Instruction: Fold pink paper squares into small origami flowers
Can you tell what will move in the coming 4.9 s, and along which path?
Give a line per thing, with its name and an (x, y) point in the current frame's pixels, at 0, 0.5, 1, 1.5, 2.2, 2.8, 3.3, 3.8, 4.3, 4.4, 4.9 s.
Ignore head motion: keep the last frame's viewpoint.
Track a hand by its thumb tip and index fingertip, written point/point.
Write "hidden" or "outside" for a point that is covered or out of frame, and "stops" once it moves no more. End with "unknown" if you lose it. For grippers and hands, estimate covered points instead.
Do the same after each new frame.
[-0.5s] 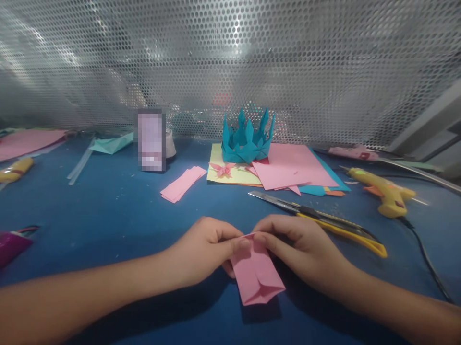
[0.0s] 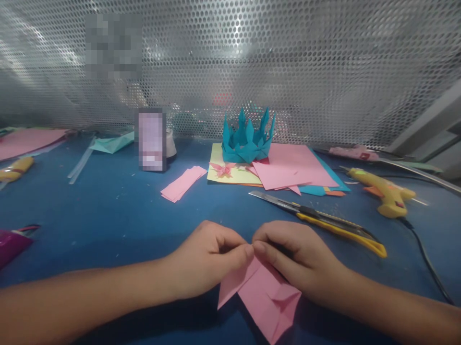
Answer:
folded pink origami paper: (262, 291) (272, 252) (258, 249) (250, 229) (252, 237) (256, 244) (257, 247) (253, 252) (253, 253) (253, 253) (253, 247)
left hand: (253, 247)/(234, 270) (257, 241)/(254, 257) (257, 230)/(251, 245) (247, 216)/(239, 223) (244, 226)/(248, 230) (254, 236)/(248, 222) (257, 238)/(249, 227) (251, 239)/(246, 230) (244, 247)/(241, 235) (245, 249)/(242, 237) (254, 239)/(244, 233)
right hand: (255, 242)/(261, 260) (264, 217)/(269, 232) (258, 231)/(252, 209) (273, 238)/(255, 224) (276, 234)/(254, 232) (264, 227)/(260, 230) (264, 231)/(261, 233) (264, 237)/(255, 238) (263, 235)/(252, 236) (261, 235)/(253, 239) (259, 230)/(256, 228)

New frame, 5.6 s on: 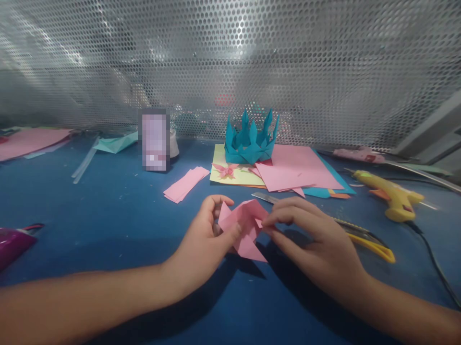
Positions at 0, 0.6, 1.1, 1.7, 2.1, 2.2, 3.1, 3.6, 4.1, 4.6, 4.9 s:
left hand: (248, 219)/(233, 207) (248, 216)/(245, 215) (253, 218)/(252, 226) (251, 218)/(259, 228) (257, 223)/(257, 229) (258, 225)/(256, 226) (254, 222)/(260, 232) (260, 234)/(258, 234) (260, 238)/(260, 237) (254, 234)/(258, 230) (256, 238)/(261, 236)
right hand: (270, 225)/(265, 227) (273, 228)/(269, 227) (274, 230)/(264, 233) (272, 240)/(262, 252) (269, 244)/(259, 254) (268, 245)/(257, 250) (265, 252)/(258, 256) (266, 256)/(256, 258) (267, 259)/(257, 263) (265, 252)/(254, 255) (265, 250)/(252, 252)

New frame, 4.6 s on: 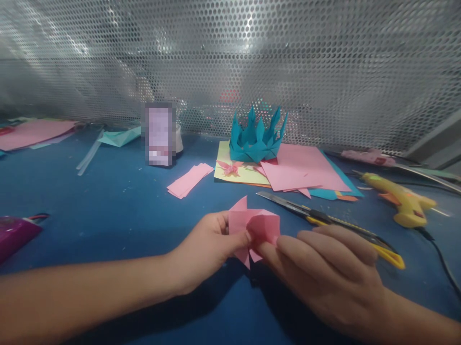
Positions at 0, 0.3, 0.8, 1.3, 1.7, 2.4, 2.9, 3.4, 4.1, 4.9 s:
folded pink origami paper: (253, 228) (254, 229) (254, 232) (252, 227) (266, 235) (264, 237) (269, 240) (268, 241) (265, 242) (266, 231)
left hand: (263, 233)/(266, 230) (264, 237)/(269, 236) (264, 229)/(268, 230) (272, 232)/(265, 225) (277, 247)/(264, 231) (271, 228)/(268, 224) (271, 233)/(256, 227) (264, 228)/(258, 233) (258, 224)/(254, 231) (250, 217)/(245, 221)
right hand: (273, 253)/(262, 255) (274, 250)/(260, 251) (278, 251)/(274, 257) (269, 238)/(269, 232) (272, 238)/(277, 248) (275, 237)/(283, 248) (270, 244)/(287, 262) (277, 238)/(295, 260) (277, 232)/(287, 256) (283, 222)/(276, 234)

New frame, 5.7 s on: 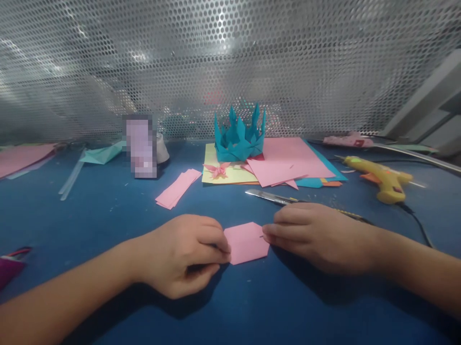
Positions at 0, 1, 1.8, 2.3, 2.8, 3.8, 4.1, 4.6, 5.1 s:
folded pink origami paper: (246, 242) (245, 244) (240, 242) (240, 236) stops
left hand: (215, 264)/(233, 268) (224, 261)/(220, 268) (236, 264)/(228, 263) (228, 243)/(225, 253) (231, 244)/(221, 253) (231, 243)/(228, 244) (231, 244)/(231, 250) (228, 246)/(237, 254) (222, 256)/(234, 262)
right hand: (285, 244)/(271, 249) (281, 242)/(275, 260) (257, 261)/(252, 254) (255, 241)/(254, 250) (253, 232)/(259, 241) (255, 234)/(264, 239) (255, 233)/(266, 240) (254, 233)/(264, 238) (249, 240)/(260, 239)

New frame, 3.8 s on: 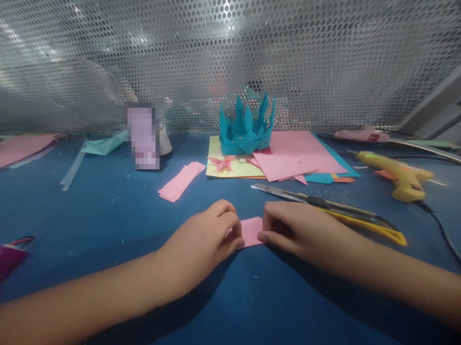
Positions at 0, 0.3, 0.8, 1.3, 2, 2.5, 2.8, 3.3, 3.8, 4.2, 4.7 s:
left hand: (240, 239)/(237, 240) (240, 240)/(239, 247) (237, 242)/(246, 251) (231, 253)/(242, 259) (240, 252)/(228, 256) (227, 245)/(232, 241) (244, 245)/(237, 226) (244, 249)/(240, 228) (246, 247)/(246, 242) (244, 247)/(240, 239) (235, 239)/(240, 243)
right hand: (266, 230)/(276, 237) (266, 230)/(279, 237) (265, 229)/(276, 236) (259, 236)/(272, 236) (269, 231)/(248, 219) (268, 231)/(249, 225) (269, 231)/(251, 228) (254, 245)/(245, 222) (260, 225)/(254, 228) (264, 235)/(256, 236) (269, 243)/(261, 243)

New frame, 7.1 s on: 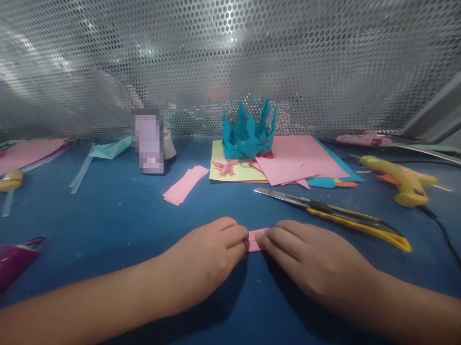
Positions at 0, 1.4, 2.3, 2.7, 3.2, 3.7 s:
folded pink origami paper: (254, 241) (263, 240) (267, 239) stops
left hand: (241, 253)/(241, 260) (232, 257)/(262, 248) (230, 261)/(268, 242) (228, 264)/(267, 240) (229, 263)/(270, 242) (230, 262)/(266, 242)
right hand: (274, 249)/(264, 248) (282, 229)/(278, 237) (284, 228)/(286, 235) (283, 229)/(286, 234) (278, 239)/(273, 245) (282, 233)/(284, 240)

